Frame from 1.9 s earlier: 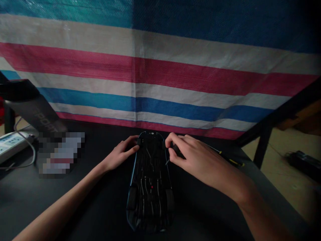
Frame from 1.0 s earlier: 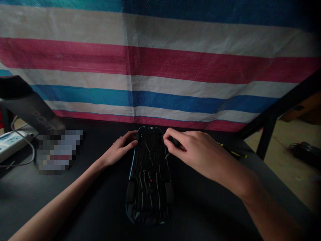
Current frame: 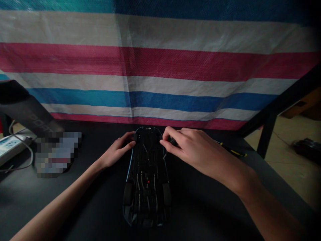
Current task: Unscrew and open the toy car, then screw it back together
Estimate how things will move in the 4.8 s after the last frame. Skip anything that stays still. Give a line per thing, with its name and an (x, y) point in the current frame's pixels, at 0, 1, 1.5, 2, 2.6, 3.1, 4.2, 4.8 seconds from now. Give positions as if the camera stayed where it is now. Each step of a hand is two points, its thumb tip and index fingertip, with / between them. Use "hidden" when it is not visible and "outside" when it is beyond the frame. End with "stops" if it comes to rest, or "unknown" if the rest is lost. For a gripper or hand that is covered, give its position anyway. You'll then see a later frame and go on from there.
black-handled screwdriver: (171, 143) (171, 144) (171, 143) (165, 143) (166, 146) (168, 146) (165, 148) (168, 144)
left hand: (135, 142)/(138, 134) (161, 164)/(162, 150) (165, 172)/(162, 157) stops
right hand: (165, 145)/(165, 144) (165, 148)/(162, 147) (167, 145)/(164, 142) (166, 146)/(159, 142) (165, 149)/(158, 146) (165, 147)/(161, 147) (160, 148)/(158, 146) (162, 144)/(162, 143)

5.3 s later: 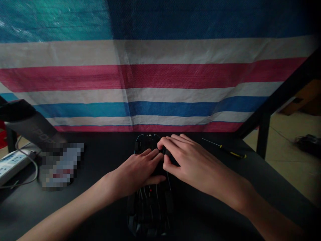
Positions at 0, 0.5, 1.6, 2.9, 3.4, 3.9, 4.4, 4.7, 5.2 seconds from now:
black-handled screwdriver: (167, 155) (168, 152) (180, 150) (174, 174) stops
left hand: (168, 182)/(164, 162) (167, 181)/(163, 162) (164, 181)/(165, 165) (166, 179)/(167, 168) (166, 181)/(165, 168) (166, 178)/(164, 168) (164, 167)/(162, 167) stops
right hand: (164, 155)/(160, 153) (163, 153)/(163, 154) (180, 147)/(174, 135) (168, 168)/(161, 153) (167, 170)/(159, 154) (166, 171)/(158, 155) (165, 170)/(157, 155) (166, 171)/(157, 157) (166, 172)/(157, 158)

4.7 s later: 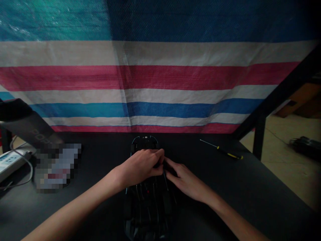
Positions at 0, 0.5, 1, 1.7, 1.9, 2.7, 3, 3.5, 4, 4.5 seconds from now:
black and blue toy car: (147, 186) (146, 186) (146, 188) (146, 189) (146, 189) (144, 192) (144, 189) (143, 188) (143, 188) (146, 191)
left hand: (162, 168)/(161, 166) (162, 168)/(160, 170) (161, 169)/(158, 169) (161, 170)/(161, 171) (163, 175)/(163, 168) (161, 176)/(165, 174) (163, 174)/(162, 173) (161, 171)/(161, 172) stops
right hand: (164, 172)/(155, 158) (163, 173)/(155, 159) (163, 174)/(156, 159) (163, 173)/(156, 164) (164, 174)/(156, 162) (167, 165)/(160, 155) stops

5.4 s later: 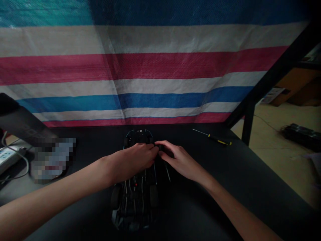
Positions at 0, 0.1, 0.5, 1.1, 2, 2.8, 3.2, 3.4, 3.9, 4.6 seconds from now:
black-handled screwdriver: (165, 161) (165, 159) (164, 145) (161, 148) (161, 149) (154, 144) (168, 155) (162, 167) stops
left hand: (146, 161)/(152, 162) (151, 166)/(154, 162) (152, 167)/(155, 161) (153, 166)/(155, 162) (148, 160)/(154, 161) (150, 164)/(153, 162) (149, 164)/(154, 163) (153, 165)/(155, 163) (154, 161)/(152, 161) (151, 159)/(149, 160)
right hand: (160, 153)/(153, 144) (160, 151)/(155, 143) (163, 146)/(163, 136) (162, 150)/(159, 138) (162, 151)/(158, 138) (156, 144)/(151, 133) (165, 144)/(159, 136) (156, 154)/(150, 143) (156, 156)/(149, 144) (156, 156)/(147, 146)

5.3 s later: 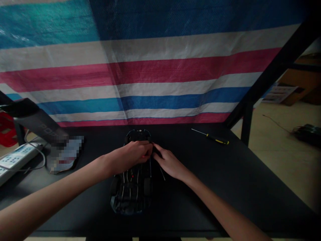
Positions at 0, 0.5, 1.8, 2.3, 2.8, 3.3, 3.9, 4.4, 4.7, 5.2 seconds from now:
black and blue toy car: (132, 171) (134, 173) (134, 174) (134, 173) (134, 173) (135, 172) (135, 174) (136, 175) (135, 175) (142, 173)
black-handled screwdriver: (159, 163) (159, 163) (159, 164) (159, 164) (160, 165) (162, 163) (159, 154) (155, 157) (168, 155) (172, 152)
left hand: (149, 156)/(150, 159) (147, 162)/(150, 158) (146, 158)/(145, 160) (148, 158)/(147, 160) (143, 157)/(142, 164) (141, 147)/(143, 148) (129, 145)/(127, 130) (129, 152)/(124, 131) (122, 161)/(122, 131) (128, 157)/(127, 133)
right hand: (153, 154)/(147, 143) (153, 153)/(148, 141) (153, 154)/(146, 144) (153, 154)/(146, 145) (153, 155)/(146, 146) (154, 153)/(149, 148) (148, 157)/(147, 154) (147, 158)/(147, 160) (160, 157)/(161, 159) (170, 138)/(169, 140)

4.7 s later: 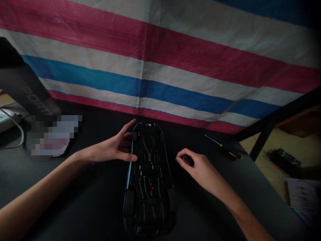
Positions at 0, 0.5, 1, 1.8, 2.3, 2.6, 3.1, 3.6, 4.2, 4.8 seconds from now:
black and blue toy car: (149, 179) (158, 177) (158, 180) stops
black-handled screwdriver: (187, 159) (202, 160) (156, 147) (149, 143) (149, 142) (150, 141) (148, 138) (148, 141) (149, 147) (149, 142)
left hand: (134, 158)/(135, 119) (143, 154)/(141, 123) (142, 156)/(152, 147) (142, 156)/(149, 148) (144, 155)/(149, 150) (144, 156)/(150, 149) (143, 155)/(151, 147) stops
right hand: (176, 159)/(176, 161) (204, 143)/(196, 144) (154, 143)/(155, 142) (144, 143)/(143, 140) (145, 143)/(142, 140) (142, 141)/(147, 141) (145, 142)/(137, 131) (142, 144)/(134, 130) (142, 149)/(132, 139) (147, 144)/(138, 136)

